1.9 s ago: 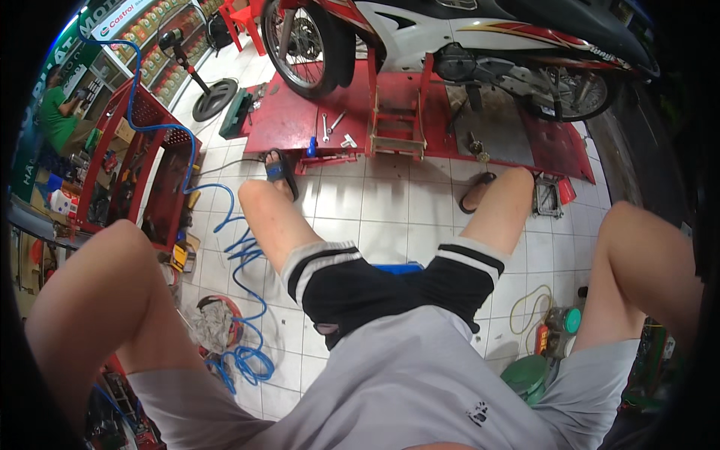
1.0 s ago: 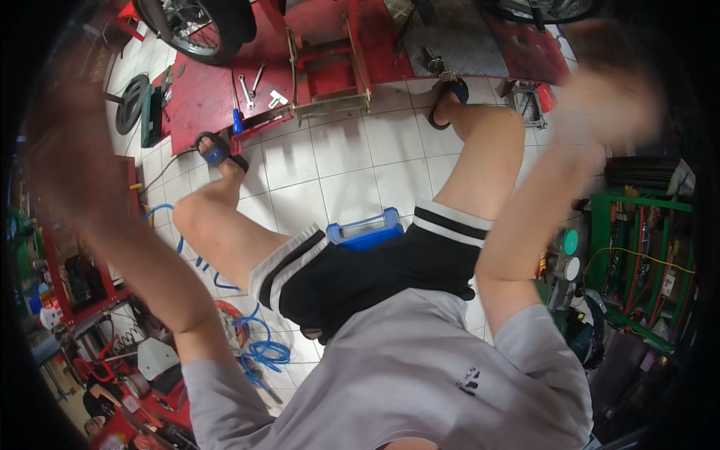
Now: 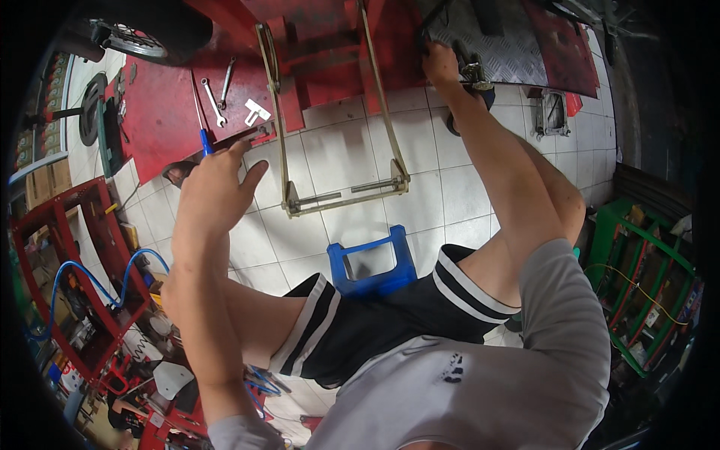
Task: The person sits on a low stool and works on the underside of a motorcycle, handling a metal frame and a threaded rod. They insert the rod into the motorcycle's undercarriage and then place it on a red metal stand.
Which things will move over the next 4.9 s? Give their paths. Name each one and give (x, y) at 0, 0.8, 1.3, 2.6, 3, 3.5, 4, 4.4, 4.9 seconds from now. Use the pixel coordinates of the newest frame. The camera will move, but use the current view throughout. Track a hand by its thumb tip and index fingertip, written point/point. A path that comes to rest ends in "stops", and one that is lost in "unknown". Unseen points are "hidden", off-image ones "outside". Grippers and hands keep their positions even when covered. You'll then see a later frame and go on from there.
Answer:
T-shaped slotted metal bracket: (257, 111) (257, 111) (257, 111) hidden (186, 72) (512, 157) (400, 65) (401, 68) (404, 69)
left hand: (261, 165)/(247, 147) (259, 169)/(244, 153) (221, 158)/(212, 155) (246, 110)/(246, 104) (198, 64)/(195, 63) (522, 167)/(526, 157) (410, 73)/(401, 66) (412, 75)/(406, 70) (409, 74)/(407, 69)
right hand: (423, 52)/(423, 44) (427, 54)/(428, 44) (418, 61)/(418, 54) (452, 73)/(461, 81) (537, 73)/(522, 69) (585, 51)/(585, 70) (607, 72)/(607, 91) (614, 75)/(614, 95) (612, 75)/(614, 96)

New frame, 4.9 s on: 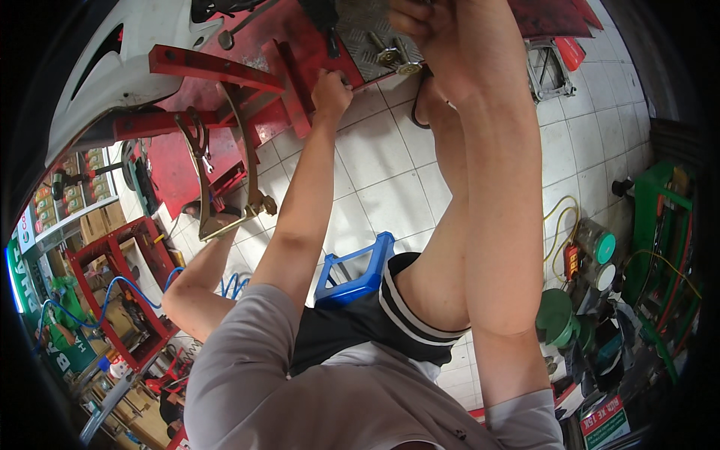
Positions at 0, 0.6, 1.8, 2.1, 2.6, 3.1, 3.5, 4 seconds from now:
T-shaped slotted metal bracket: (343, 81) (201, 170) (190, 222) (204, 206) (212, 193) (214, 229) (239, 229) (235, 215)
short silver bolt with washer: hidden (140, 189) (185, 200) (186, 204) (201, 203) (194, 217) (213, 242) (217, 229)
left hand: (347, 84)/(344, 80) (147, 165)/(153, 154) (154, 227)/(172, 209) (175, 223)/(177, 182) (189, 217)/(188, 193) (163, 217)/(192, 195) (175, 209)/(224, 197) (201, 220)/(217, 204)
right hand: outside (141, 187)/(151, 184) (187, 207)/(187, 198) (188, 211)/(190, 202) (201, 211)/(203, 197) (193, 224)/(196, 212) (217, 244)/(217, 239) (223, 232)/(224, 225)

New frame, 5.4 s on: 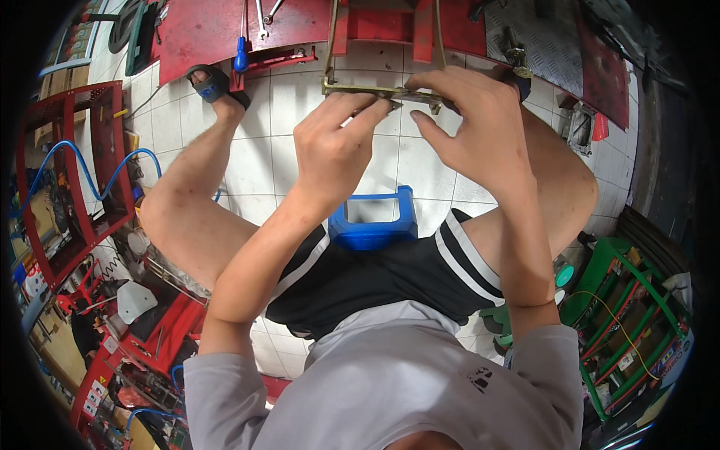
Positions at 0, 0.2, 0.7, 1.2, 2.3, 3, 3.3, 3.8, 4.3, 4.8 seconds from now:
T-shaped slotted metal bracket: (388, 105) (390, 105) (379, 106) (379, 105) (369, 106) (369, 103) (369, 102) (368, 101) hidden hidden
left hand: (376, 113)/(383, 100) (377, 112)/(382, 100) (373, 110)/(374, 100) (382, 118)/(378, 112) (391, 109)/(384, 109) (383, 110)/(377, 105) (388, 111)/(384, 113) (385, 107)/(381, 113) (387, 106)/(382, 105) (369, 87)/(368, 80)
right hand: (424, 113)/(418, 87) (415, 114)/(411, 88) (406, 106)/(408, 90) (406, 103)/(407, 91) (414, 101)/(405, 95) (411, 100)/(407, 95) (410, 97)/(403, 91) (402, 96)/(404, 93) (404, 95)/(405, 88) (393, 78)/(388, 65)

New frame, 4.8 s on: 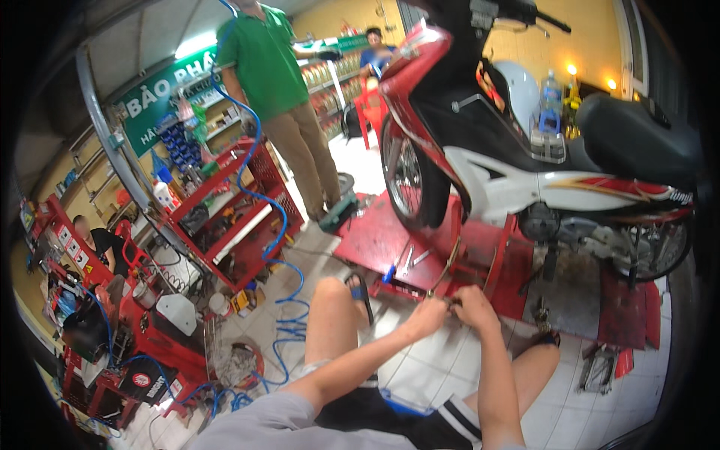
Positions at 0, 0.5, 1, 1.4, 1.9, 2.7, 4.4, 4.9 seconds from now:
left hand: (444, 314)/(445, 311) (451, 311)/(449, 307) (458, 310)/(462, 314) (454, 312)/(456, 313) (455, 314)/(452, 318) (453, 309)/(458, 315) (452, 309)/(449, 313) (455, 311)/(448, 313)
right hand: (456, 307)/(456, 301) (454, 306)/(453, 301) (462, 308)/(462, 302) (459, 308)/(459, 303) (459, 307)/(458, 301) (459, 306)/(456, 301) (464, 302)/(456, 297) (471, 297)/(461, 291)

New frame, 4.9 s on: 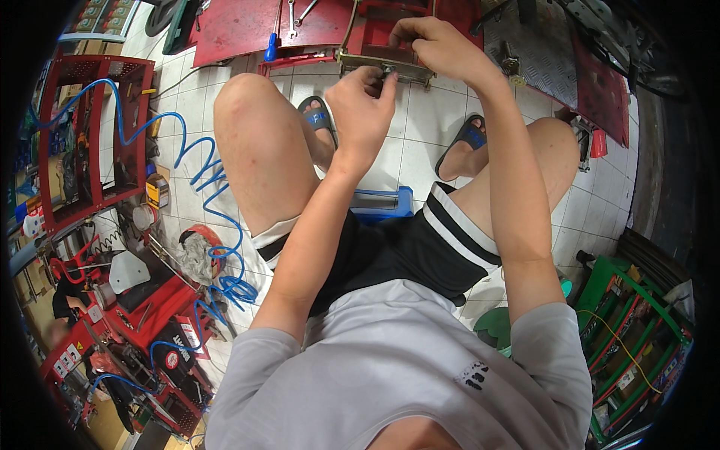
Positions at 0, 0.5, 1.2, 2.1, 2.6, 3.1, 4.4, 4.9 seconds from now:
T-shaped slotted metal bracket: (380, 75) (384, 75) (382, 76) (380, 89) stops
small silver nut: hidden (406, 52) (407, 36) (390, 69) stops
left hand: (398, 74)/(386, 77) (396, 72)/(387, 76) (394, 73)/(382, 71) (383, 96)/(380, 96) stops
right hand: (418, 46)/(396, 40) (412, 46)/(396, 43) (407, 30)/(402, 26) (401, 75)/(390, 72) (398, 75)/(385, 73) (395, 72)/(390, 70) stops

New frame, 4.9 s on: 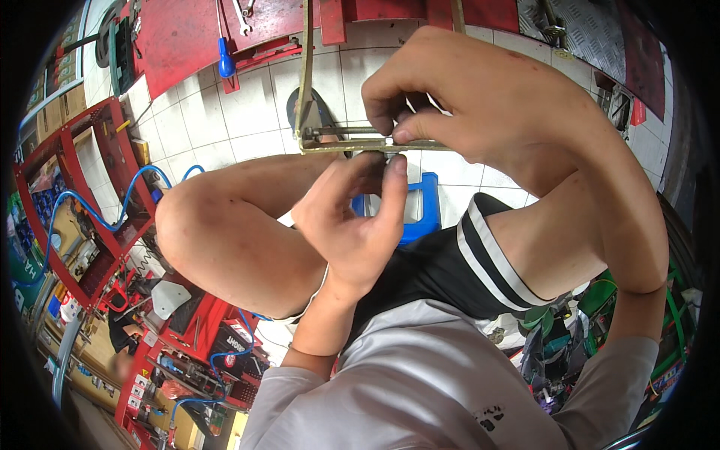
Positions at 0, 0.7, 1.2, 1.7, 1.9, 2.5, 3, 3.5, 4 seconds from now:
brass-coloured threaded rod with flange: (555, 29) (555, 29) (555, 29) (555, 29) (555, 29) (555, 29) (547, 17) (594, 74) hidden
left hand: (396, 163)/(384, 159) (383, 155)/(408, 158) (400, 157)/(405, 164) (405, 150)/(408, 156) (404, 156)/(390, 160) (277, 36)/(247, 39) (281, 4)/outside outside unknown
right hand: (409, 130)/(388, 113) (410, 136)/(388, 126) (410, 135)/(396, 127) (407, 127)/(405, 118) (417, 93)/(402, 81) (524, 36)/(527, 32) (538, 30)/(558, 28) (561, 43)/(573, 32) unknown

